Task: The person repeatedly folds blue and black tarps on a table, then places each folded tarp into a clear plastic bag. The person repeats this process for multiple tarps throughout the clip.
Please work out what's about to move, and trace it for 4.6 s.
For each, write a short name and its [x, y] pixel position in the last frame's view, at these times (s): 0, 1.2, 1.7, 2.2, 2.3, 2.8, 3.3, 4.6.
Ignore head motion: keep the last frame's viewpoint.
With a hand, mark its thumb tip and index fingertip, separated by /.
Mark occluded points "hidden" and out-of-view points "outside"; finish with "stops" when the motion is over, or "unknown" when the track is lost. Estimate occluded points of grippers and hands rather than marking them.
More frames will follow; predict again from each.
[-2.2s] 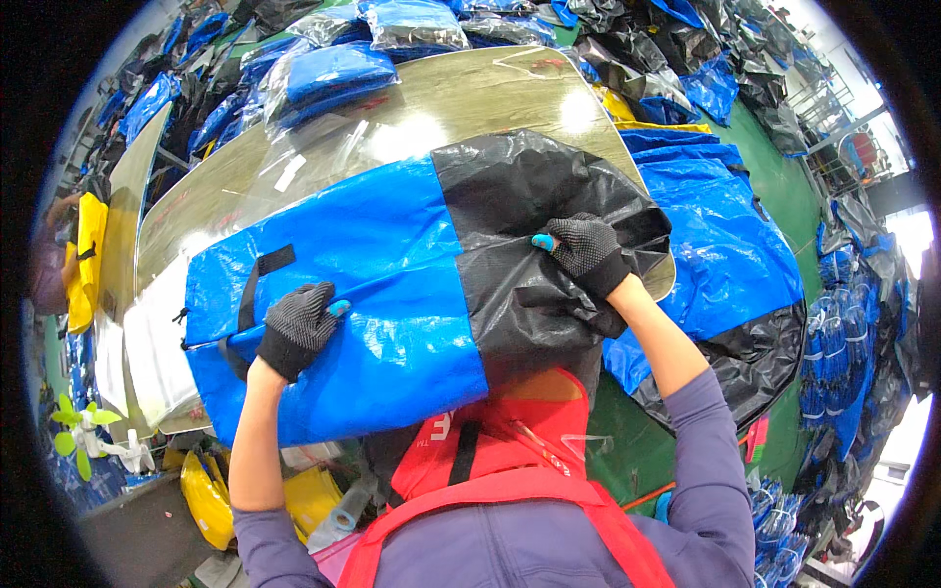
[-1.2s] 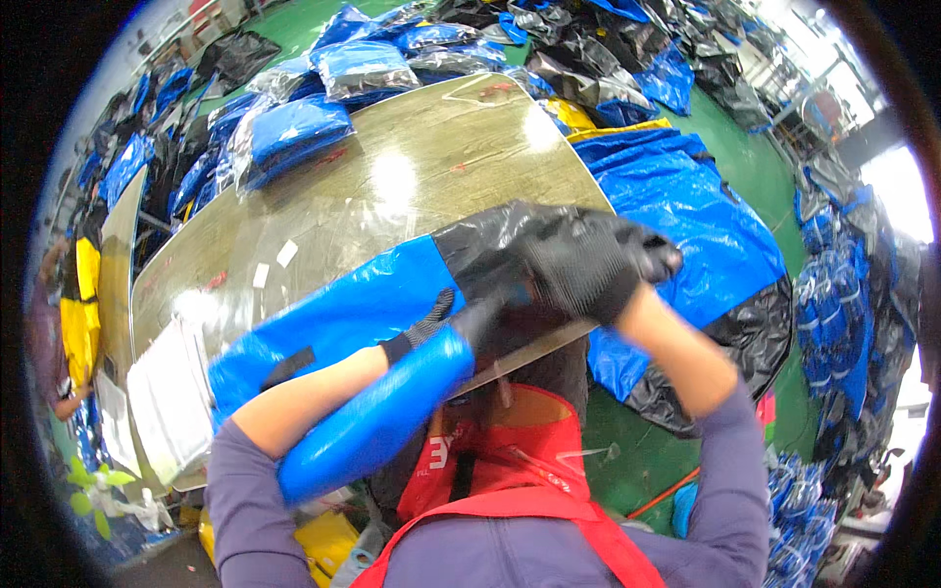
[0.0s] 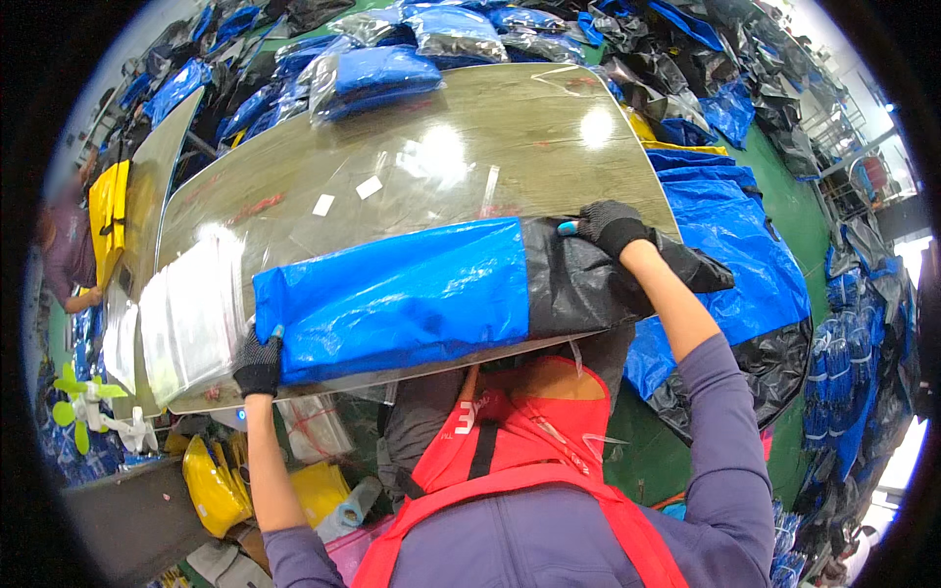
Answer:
blue and black tarp: [470, 291] [493, 280] [417, 308] [404, 311] [404, 312] [389, 312] [496, 279] [514, 321]
left hand: [271, 334]/[251, 320] [593, 303]/[568, 229] [518, 356]/[522, 291] [467, 314]/[462, 262] [377, 318]/[361, 276] [245, 345]/[244, 332] [511, 246]/[488, 217] [551, 242]/[557, 228]
right hand: [559, 227]/[586, 224] [676, 284]/[704, 276] [487, 339]/[474, 265] [457, 297]/[480, 236] [436, 333]/[433, 266] [375, 316]/[365, 277] [427, 330]/[404, 322] [577, 348]/[597, 303]

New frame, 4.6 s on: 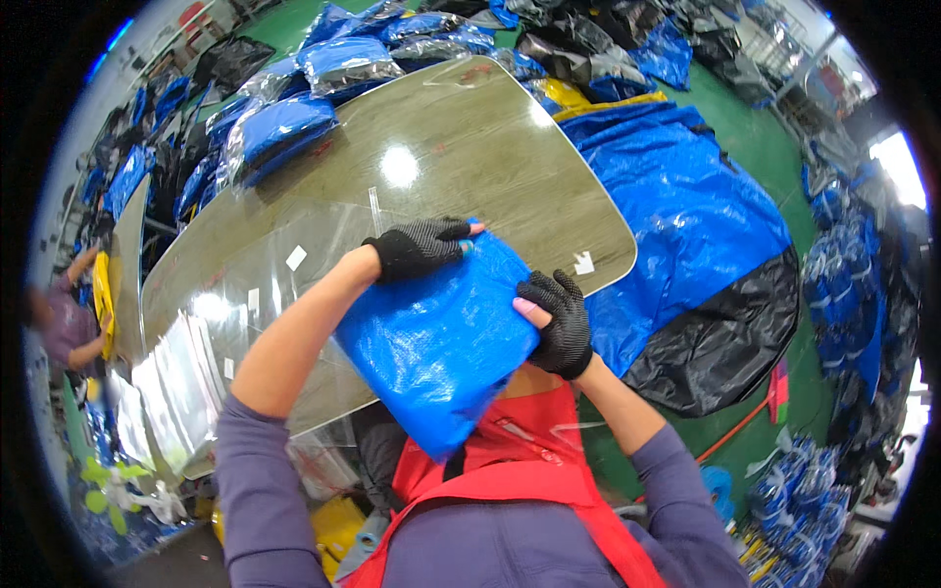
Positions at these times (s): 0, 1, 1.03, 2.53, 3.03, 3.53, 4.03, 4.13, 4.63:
blue and black tarp: [441, 335] [510, 315] [511, 318] [418, 410] [417, 408] [406, 419] [446, 403] [450, 402] [456, 417]
clear plastic bag: [324, 265] [324, 265] [324, 265] [344, 294] [342, 294] [352, 298] [420, 291] [420, 298] [416, 325]
left hand: [460, 247]/[470, 230] [540, 390]/[545, 323] [535, 387]/[539, 324] [377, 385]/[368, 363] [371, 382]/[360, 359] [342, 393]/[317, 372] [413, 459]/[399, 423] [421, 457]/[402, 420] [400, 435]/[401, 401]
right hand: [515, 347]/[516, 298] [566, 350]/[552, 349] [566, 353]/[552, 353] [425, 327]/[448, 322] [456, 332]/[463, 328] [434, 375]/[430, 335] [487, 405]/[496, 401] [493, 398]/[496, 394] [505, 392]/[503, 369]

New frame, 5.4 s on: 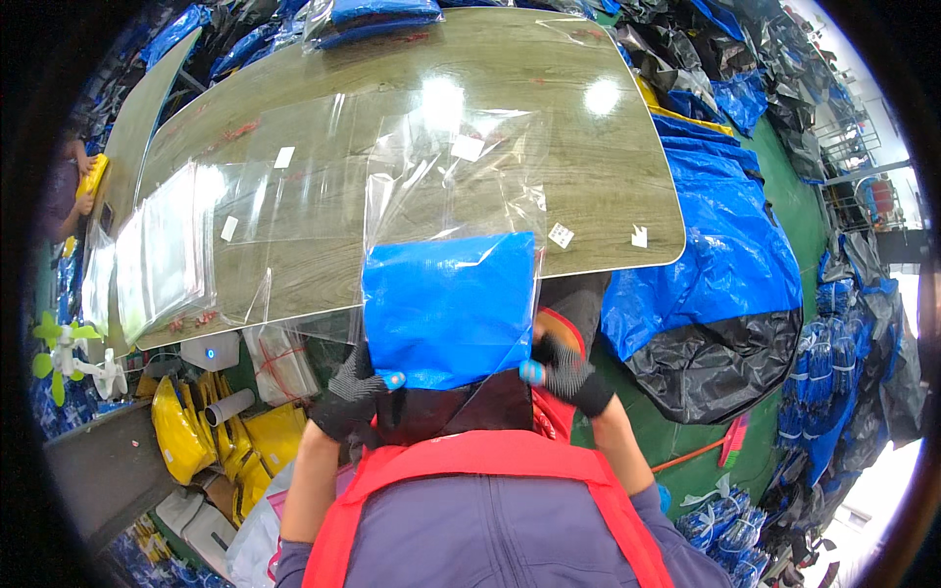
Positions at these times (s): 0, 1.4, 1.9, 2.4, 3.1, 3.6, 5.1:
blue and black tarp: [448, 326] [457, 342] [466, 340] [462, 348] [456, 349] [449, 342] [450, 338]
clear plastic bag: [453, 243] [455, 263] [465, 268] [472, 279] [462, 302] [447, 291] [449, 351]
left hand: [402, 361]/[387, 321] [423, 408]/[380, 334] [413, 357]/[403, 311] [380, 342]/[391, 308] [383, 349]/[391, 330] [381, 335]/[379, 312] [355, 262]/[338, 195]
right hand: [514, 364]/[505, 330] [536, 407]/[525, 345] [523, 400]/[510, 371] [527, 364]/[521, 312] [521, 358]/[511, 313] [529, 344]/[510, 304] [537, 275]/[535, 203]

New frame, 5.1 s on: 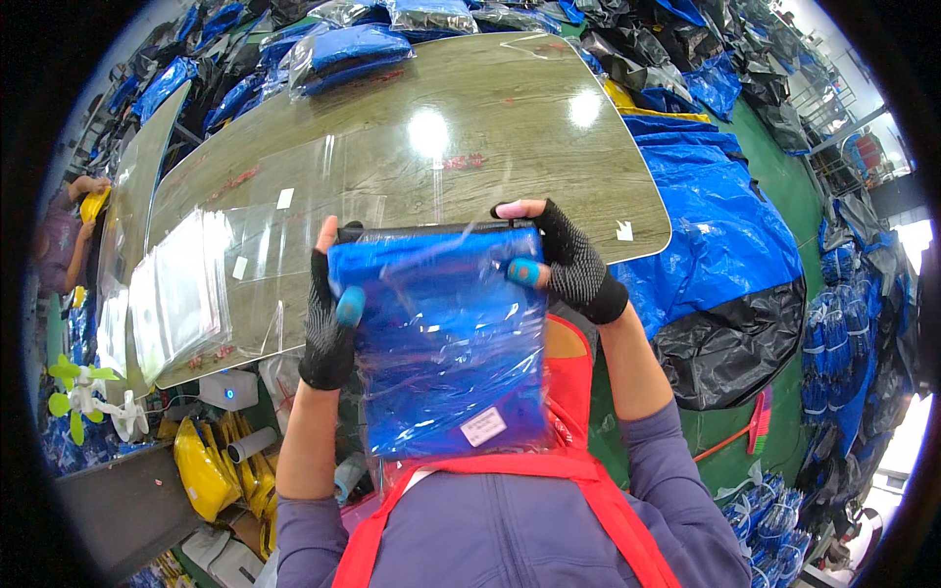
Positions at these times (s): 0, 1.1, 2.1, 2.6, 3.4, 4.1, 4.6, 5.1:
blue and black tarp: [448, 341] [466, 361] [468, 367] [456, 362] [449, 348] [461, 341] [465, 344] [452, 342]
clear plastic bag: [448, 353] [466, 364] [463, 331] [452, 333] [440, 314] [456, 309] [462, 313] [445, 315]
left hand: [356, 279]/[336, 224] [397, 306]/[387, 276] [372, 200]/[383, 212] [375, 217]/[374, 220] [395, 301]/[388, 289] [376, 206]/[391, 202] [380, 216]/[393, 207] [330, 212]/[354, 210]
right hand: [521, 273]/[512, 209] [516, 289]/[503, 270] [500, 195]/[503, 213] [502, 217]/[512, 209] [573, 167]/[575, 152] [396, 201]/[391, 192] [417, 190]/[416, 176] [517, 160]/[504, 164]

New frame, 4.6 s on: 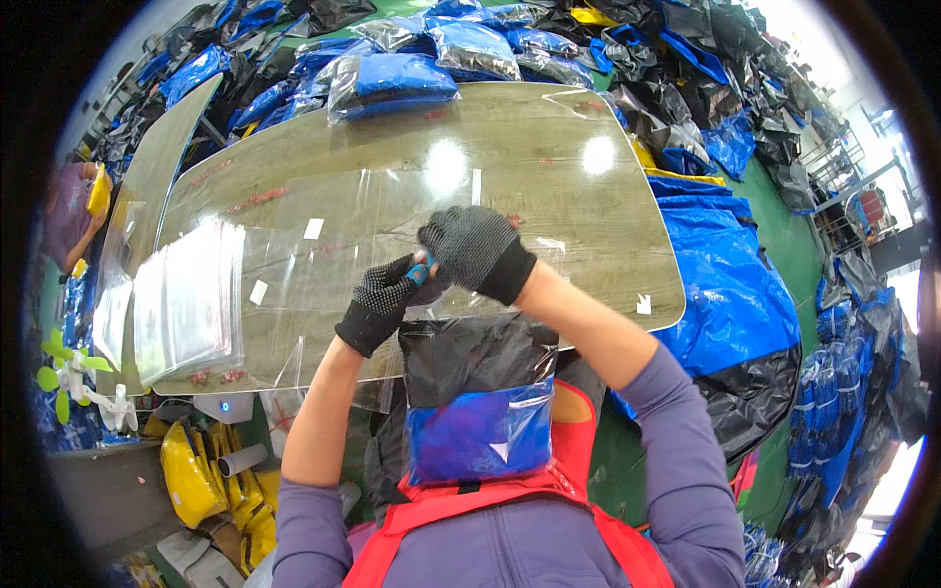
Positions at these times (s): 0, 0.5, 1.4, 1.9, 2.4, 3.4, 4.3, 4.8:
blue and black tarp: [479, 397] [468, 393] [474, 394] [477, 394] [463, 62] stops
clear plastic bag: [479, 367] [465, 367] [475, 391] [477, 386] [464, 62] stops
blue and black tarp: [728, 316] [728, 316] [728, 316] [720, 330] [713, 321] [503, 317] [515, 295] [512, 319]
left hand: [416, 269]/[428, 259] [365, 258]/[387, 256] [366, 381]/[385, 367] [403, 383]/[392, 347] [350, 187]/[375, 180] [264, 235]/[255, 237] [501, 326]/[511, 274] [531, 314]/[540, 270]
right hand: [453, 245]/[453, 230] [554, 228]/[539, 228] [559, 356]/[537, 341] [623, 339]/[646, 326] [714, 304]/[712, 307] [676, 247]/[677, 246] [648, 289]/[641, 268] [552, 285]/[537, 277]

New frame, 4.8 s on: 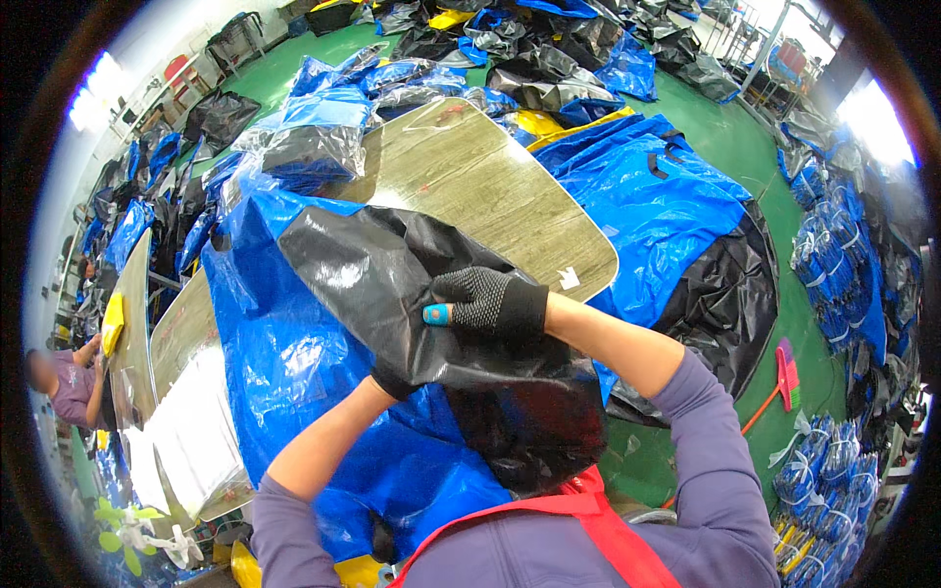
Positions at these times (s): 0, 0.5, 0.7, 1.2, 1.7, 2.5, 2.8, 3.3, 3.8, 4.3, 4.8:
blue and black tarp: [397, 367] [414, 328] [411, 325] [404, 300] [421, 318] [357, 327] [345, 335] [384, 354] [378, 361] [416, 368] [445, 364]
left hand: [461, 339]/[453, 296] [462, 304]/[442, 268] [497, 285]/[482, 235] [500, 286]/[499, 257] [515, 277]/[506, 237] [224, 346]/[223, 345] [258, 357]/[221, 351] [356, 304]/[349, 281] [284, 354]/[274, 324] [431, 335]/[426, 291] [421, 299]/[417, 259]
right hand: [430, 319]/[431, 311] [533, 139]/[548, 142] [480, 156]/[486, 153] [446, 201]/[425, 166] [580, 195]/[582, 157] [509, 244]/[515, 199] [483, 250]/[478, 199] [455, 315]/[425, 315] [449, 297]/[426, 268] [523, 383]/[496, 350] [602, 434]/[598, 417]

